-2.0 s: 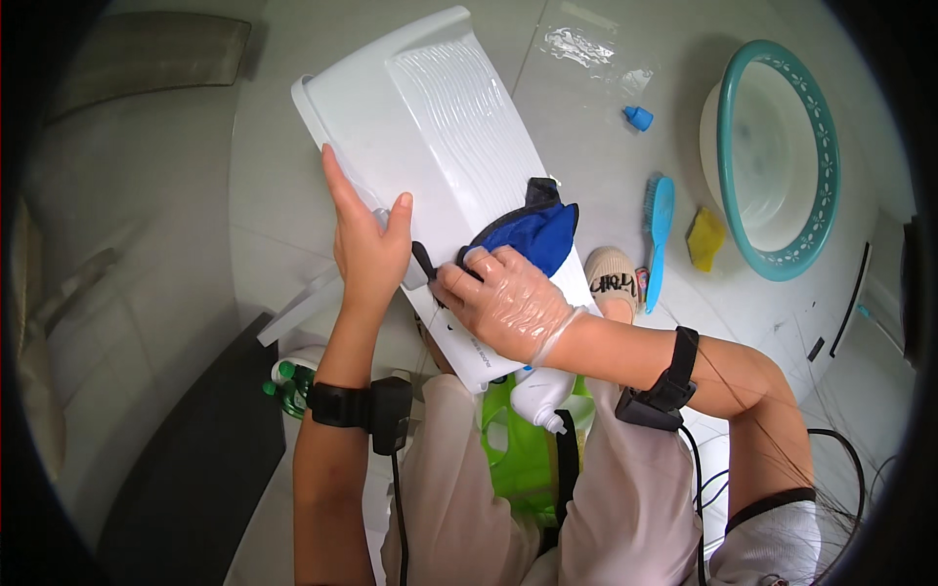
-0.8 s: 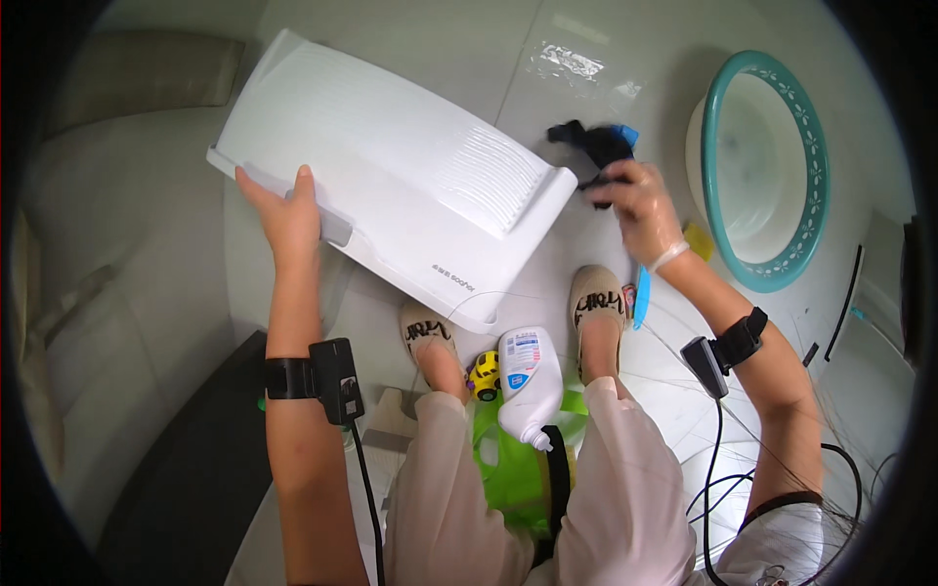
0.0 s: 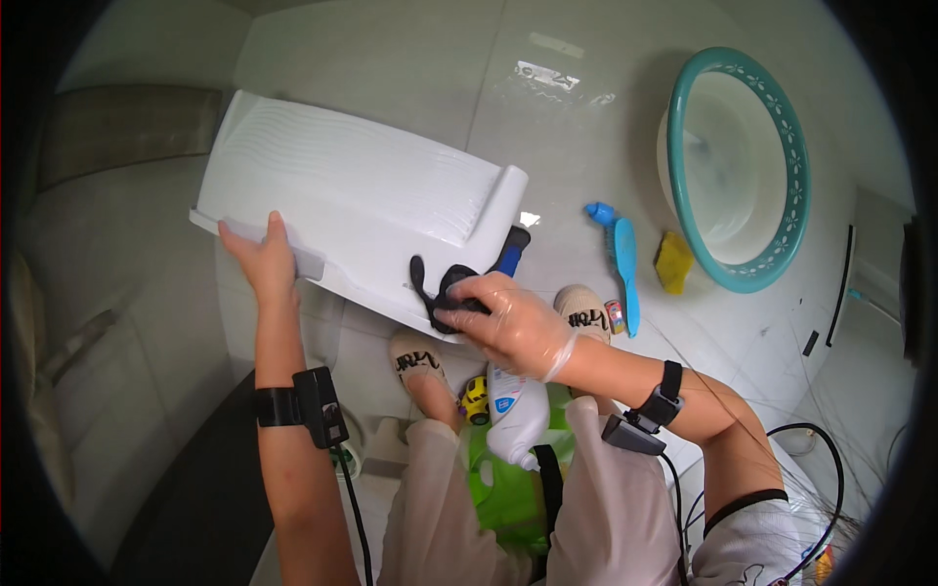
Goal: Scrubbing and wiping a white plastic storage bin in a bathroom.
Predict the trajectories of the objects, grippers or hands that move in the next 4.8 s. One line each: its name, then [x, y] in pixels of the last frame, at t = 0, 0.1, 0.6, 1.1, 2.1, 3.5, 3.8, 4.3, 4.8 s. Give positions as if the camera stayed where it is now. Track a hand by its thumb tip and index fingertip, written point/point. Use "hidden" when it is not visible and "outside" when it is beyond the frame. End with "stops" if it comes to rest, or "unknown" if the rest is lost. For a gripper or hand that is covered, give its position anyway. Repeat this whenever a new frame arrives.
white plastic storage bin: [363, 205] [362, 205] [353, 219] [316, 233] [295, 254] [298, 224] [295, 216] [343, 130] [347, 129]
blue and black cloth: [472, 281] [472, 285] [533, 272] [554, 256] [547, 260] [543, 294] [563, 296] hidden hidden
left hand: [274, 214]/[224, 225] [273, 213]/[225, 223] [268, 233]/[219, 234] [219, 289]/[172, 280] [184, 294]/[148, 276] [174, 279]/[147, 253] [179, 269]/[158, 240] [166, 202]/[172, 190] [184, 201]/[206, 174]
right hand: [475, 333]/[442, 315] [479, 338]/[448, 324] [557, 281]/[540, 268] [575, 249]/[565, 238] [549, 245]/[532, 233] [544, 298]/[510, 275] [557, 301]/[527, 274] [656, 234]/[626, 159] [594, 259]/[616, 211]

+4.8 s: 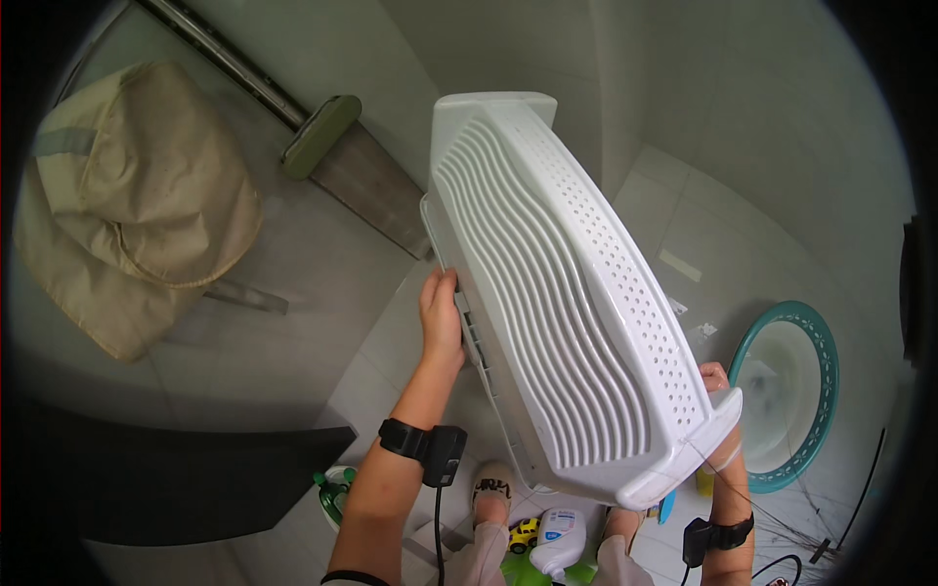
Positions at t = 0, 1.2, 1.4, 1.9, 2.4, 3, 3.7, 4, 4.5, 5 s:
white plastic storage bin: [564, 300] [544, 366] [541, 367] [548, 357] [556, 363] [564, 371] [561, 369] stops
blue and black cloth: hidden [629, 452] [623, 449] [645, 453] [612, 442] [598, 457] [602, 452] stops
left hand: [447, 272]/[461, 265] [496, 381]/[491, 354] [496, 382]/[492, 355] [543, 399]/[540, 352] [562, 394]/[558, 344] [554, 408]/[540, 348] [557, 408]/[527, 346] [558, 409]/[529, 346] [559, 409]/[530, 346] [549, 408]/[528, 348]
right hand: [669, 419]/[688, 394] [608, 475]/[608, 450] [603, 473]/[603, 450] [648, 439]/[653, 430] [604, 454]/[604, 439] [561, 485]/[564, 481] [560, 481]/[561, 476] stops

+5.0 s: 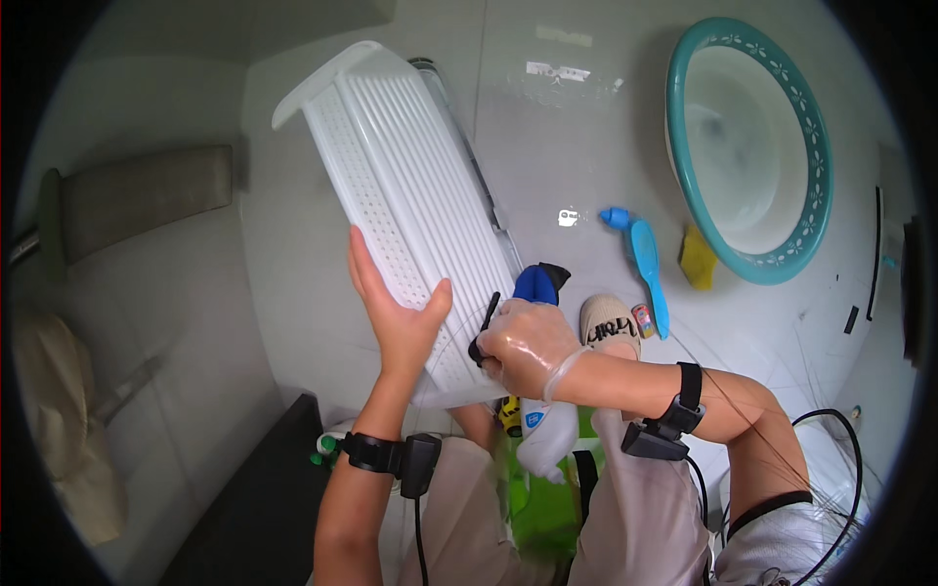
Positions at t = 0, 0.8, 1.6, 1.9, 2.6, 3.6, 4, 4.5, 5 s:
blue and black cloth: [528, 296] [457, 179] [475, 125] [476, 129] [474, 127] [543, 244] [543, 237] stops
left hand: [433, 282]/[355, 230] [450, 295]/[356, 235] unknown
right hand: [499, 358]/[494, 355] [378, 108]/[374, 105] [370, 98]/[365, 88] [373, 100]/[365, 81] [367, 97]/[363, 91] [513, 348]/[504, 347] [518, 344]/[516, 328] [511, 331]/[498, 306] [502, 328]/[502, 313]

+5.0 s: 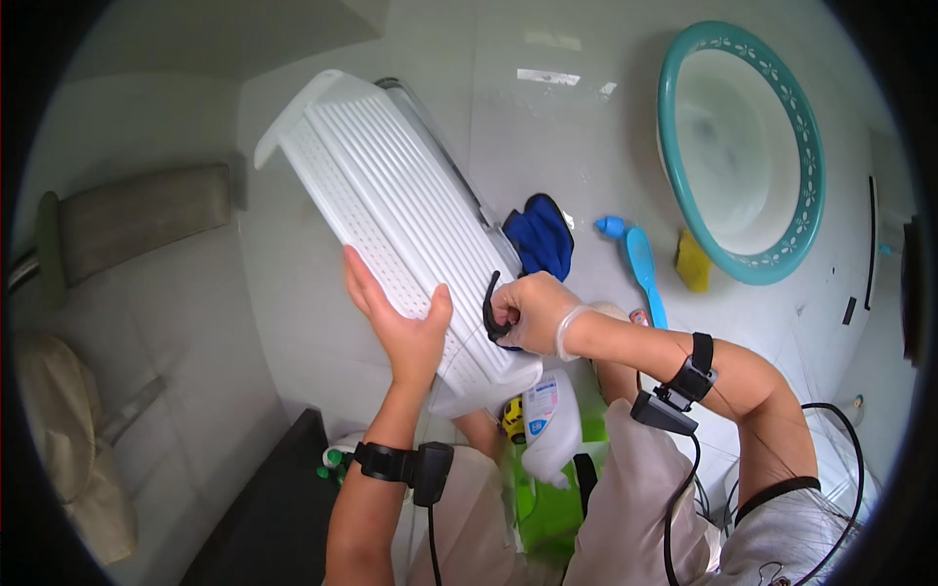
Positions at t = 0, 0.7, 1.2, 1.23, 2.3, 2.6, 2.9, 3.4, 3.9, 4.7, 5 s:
blue and black cloth: [536, 246] [436, 182] [421, 170] [427, 181] [535, 243] [536, 250] [533, 238] [469, 200] [497, 180] [537, 249] [526, 220]
left hand: [438, 289]/[346, 249] [442, 299]/[376, 240] [441, 296]/[371, 241] [441, 295]/[372, 240] [431, 293]/[365, 241] [433, 295]/[368, 243] [435, 296]/[367, 241] [442, 303]/[376, 246] [444, 294]/[376, 237] stops
right hand: [502, 339]/[502, 325] [366, 115]/[361, 114] [389, 168]/[404, 150] [397, 179]/[413, 160] [507, 313]/[513, 302] [525, 344]/[516, 330] [493, 306]/[495, 292] [374, 119]/[379, 107] [473, 248]/[481, 237] [517, 321]/[512, 310] [469, 223]/[456, 213]

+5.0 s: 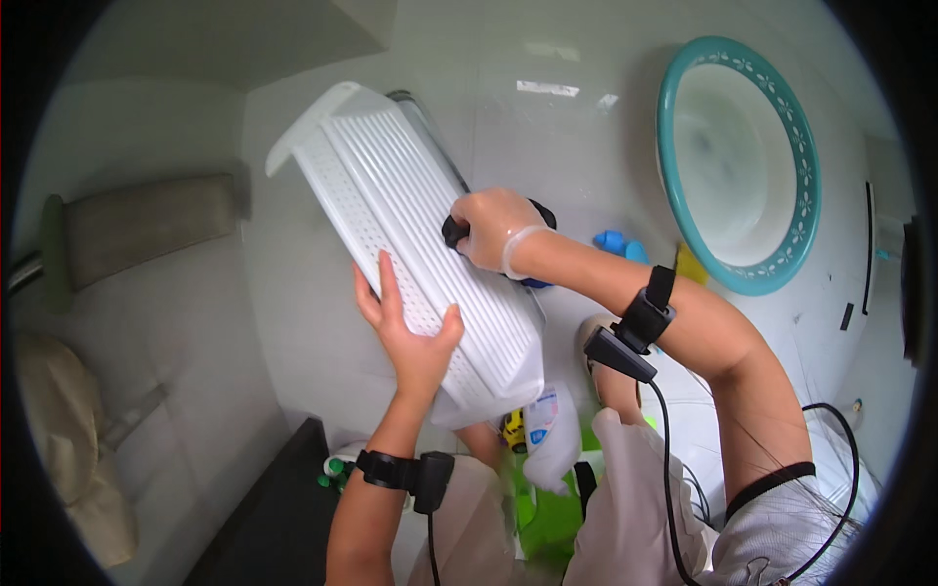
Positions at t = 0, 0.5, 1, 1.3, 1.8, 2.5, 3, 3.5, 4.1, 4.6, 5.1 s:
blue and black cloth: [531, 234] [463, 140] [529, 237] [550, 262] [548, 262] [499, 228] [475, 191] [533, 262] [538, 255] [498, 211] [467, 151]
right hand: [476, 237]/[463, 227] [393, 114]/[401, 105] [513, 323]/[526, 309] [530, 349]/[538, 334] [533, 342]/[531, 331] [442, 183]/[441, 173] [399, 120]/[413, 111] [528, 350]/[532, 334] [521, 317]/[518, 310] [413, 125]/[415, 119] [430, 148]/[425, 142]

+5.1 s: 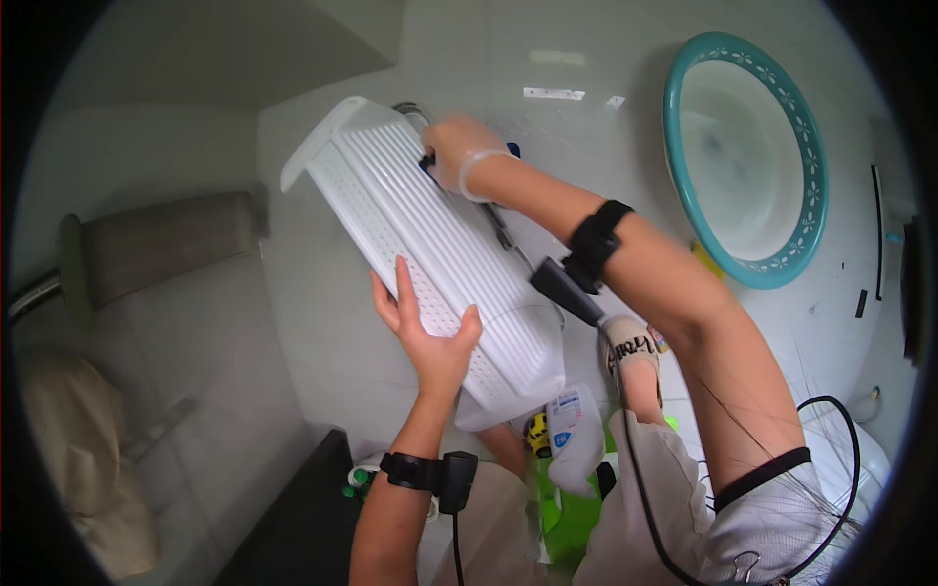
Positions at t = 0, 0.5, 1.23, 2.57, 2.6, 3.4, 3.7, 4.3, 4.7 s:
white plastic storage bin: [427, 256] [430, 260] [443, 260] stops
blue and black cloth: [476, 161] [554, 264] [544, 235] [534, 164] [533, 165] [545, 279] [550, 276] [551, 286] [549, 285]
left hand: [464, 312]/[401, 258] [462, 313]/[398, 262] [473, 338]/[420, 273] [476, 336]/[423, 274] [475, 335]/[423, 274] [476, 322]/[422, 265] [479, 292]/[413, 245] [488, 289]/[422, 243] [488, 291]/[422, 244]
right hand: [440, 159]/[436, 154] [552, 341]/[555, 329] [515, 275]/[522, 267] [455, 135]/[449, 133] [454, 133]/[448, 131] [523, 389]/[510, 379] [565, 372]/[551, 366] [579, 377]/[555, 379] [571, 372]/[545, 370]

